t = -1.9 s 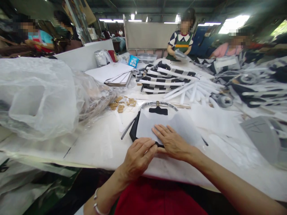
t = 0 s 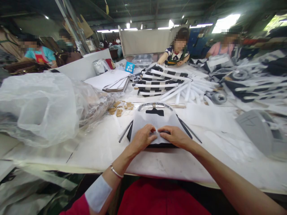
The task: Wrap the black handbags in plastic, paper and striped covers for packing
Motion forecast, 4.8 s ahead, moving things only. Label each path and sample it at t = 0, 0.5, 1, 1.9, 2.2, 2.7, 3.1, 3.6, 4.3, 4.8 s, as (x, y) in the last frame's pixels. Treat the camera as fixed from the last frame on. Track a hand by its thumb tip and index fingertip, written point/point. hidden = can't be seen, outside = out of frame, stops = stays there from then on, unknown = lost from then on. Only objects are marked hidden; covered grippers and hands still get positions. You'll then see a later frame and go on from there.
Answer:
black handbag: (158, 129) (157, 129) (157, 128) (159, 131) (159, 131) (159, 131) (159, 133) (160, 132) (159, 133) (159, 136)
white tissue paper sheet: (157, 125) (156, 125) (157, 124) (159, 126) (159, 125) (161, 133) (158, 133) (160, 131) (159, 133) (160, 134)
left hand: (154, 136)/(155, 132) (156, 136)/(157, 134) (157, 137)/(157, 134) (161, 139)/(163, 138) (161, 139)/(162, 129) (160, 139)/(161, 133) (158, 137)/(158, 132) (157, 124)/(155, 123) (160, 124)/(154, 123) (162, 125)/(153, 124)
right hand: (161, 134)/(156, 131) (159, 134)/(154, 132) (159, 134)/(157, 132) (166, 136)/(166, 139) (163, 138)/(159, 131) (152, 126)/(153, 119) (158, 130)/(155, 122) (161, 126)/(159, 120) (160, 121)/(163, 123) (161, 120)/(166, 124)

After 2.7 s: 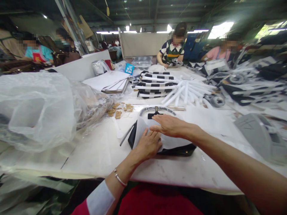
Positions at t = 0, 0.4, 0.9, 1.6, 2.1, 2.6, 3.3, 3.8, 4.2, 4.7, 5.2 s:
black handbag: (160, 135) (160, 136) (161, 135) (160, 136) (160, 139) (160, 141) (161, 141) (161, 141) (161, 141) (162, 142) (161, 143)
white tissue paper sheet: (162, 137) (159, 137) (160, 135) (160, 137) (160, 138) (161, 138) (161, 139) (161, 138) (160, 138) (160, 141) (156, 142)
left hand: (161, 143)/(162, 137) (159, 141)/(159, 136) (158, 127)/(156, 126) (161, 128)/(155, 126) (163, 128)/(154, 127) (161, 125)/(154, 125) (154, 125)/(149, 127) (154, 121)/(150, 125) (155, 123)/(148, 126) (157, 128)/(149, 124) (153, 127)/(150, 125)
right hand: (153, 129)/(154, 123) (158, 133)/(156, 125) (162, 129)/(160, 124) (160, 124)/(164, 127) (162, 123)/(167, 128) (165, 122)/(169, 122) (167, 123)/(168, 119) (169, 123)/(170, 122) (166, 126)/(165, 122) (162, 130)/(162, 126) (162, 136)/(157, 132)

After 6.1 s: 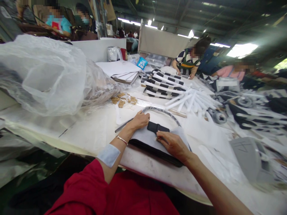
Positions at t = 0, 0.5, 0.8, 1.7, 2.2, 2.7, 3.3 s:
white tissue paper sheet: (152, 139) (152, 139) (152, 139) (155, 136) (157, 138) (159, 139) (158, 135)
left hand: (147, 119)/(148, 120) (147, 119)/(148, 120) (150, 119)/(152, 118) (154, 151)/(156, 148) (151, 132)/(150, 124) (154, 149)/(158, 136) (144, 140)/(154, 137)
right hand: (159, 139)/(155, 136) (160, 143)/(151, 142) (158, 141)/(152, 139) (156, 140)/(156, 141) (165, 136)/(166, 130) (164, 147)/(162, 137) (162, 148)/(155, 137)

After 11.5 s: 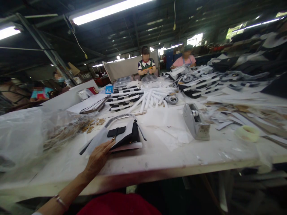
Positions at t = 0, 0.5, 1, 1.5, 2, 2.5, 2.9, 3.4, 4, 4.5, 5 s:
black handbag: (117, 137) (117, 136) (113, 138) (116, 138) (114, 139) stops
white foam pad: hidden hidden (186, 116) (133, 102) (103, 143) (103, 141) (107, 142) (107, 140) (108, 142) (109, 142) (110, 143)
white foam pad: hidden hidden (199, 86) (169, 99) (155, 105) stops
left hand: (110, 150)/(114, 142) (109, 150)/(114, 142) (103, 151)/(113, 143) (105, 151)/(112, 144) (108, 153)/(111, 147) (105, 153)/(108, 151) (101, 155)/(106, 150) (104, 153)/(107, 151) (102, 151)/(108, 148) (104, 153)/(111, 145) (106, 153)/(112, 144)

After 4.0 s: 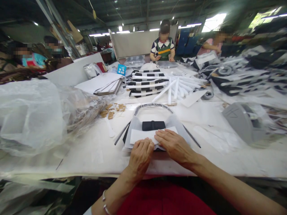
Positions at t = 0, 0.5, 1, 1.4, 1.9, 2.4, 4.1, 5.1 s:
black handbag: (153, 133) (153, 133) (154, 134) (155, 132) (151, 130) (150, 129) hidden (147, 128)
white tissue paper sheet: (153, 130) (153, 130) (154, 132) (155, 128) (151, 126) (150, 125) hidden (143, 124)
white foam pad: (152, 136) (154, 136) (154, 137) (155, 133) (148, 131) (149, 130) hidden (141, 127)
left hand: (150, 147)/(154, 143) (151, 149)/(157, 140) (151, 148)/(156, 139) (150, 145)/(156, 136) (146, 142)/(153, 132) (145, 135)/(152, 131) unknown
right hand: (161, 142)/(154, 138) (166, 148)/(156, 142) (164, 147)/(157, 140) (164, 146)/(157, 136) (159, 138)/(156, 134) (159, 136)/(154, 128) (194, 113)/(194, 112) (198, 113)/(195, 116)

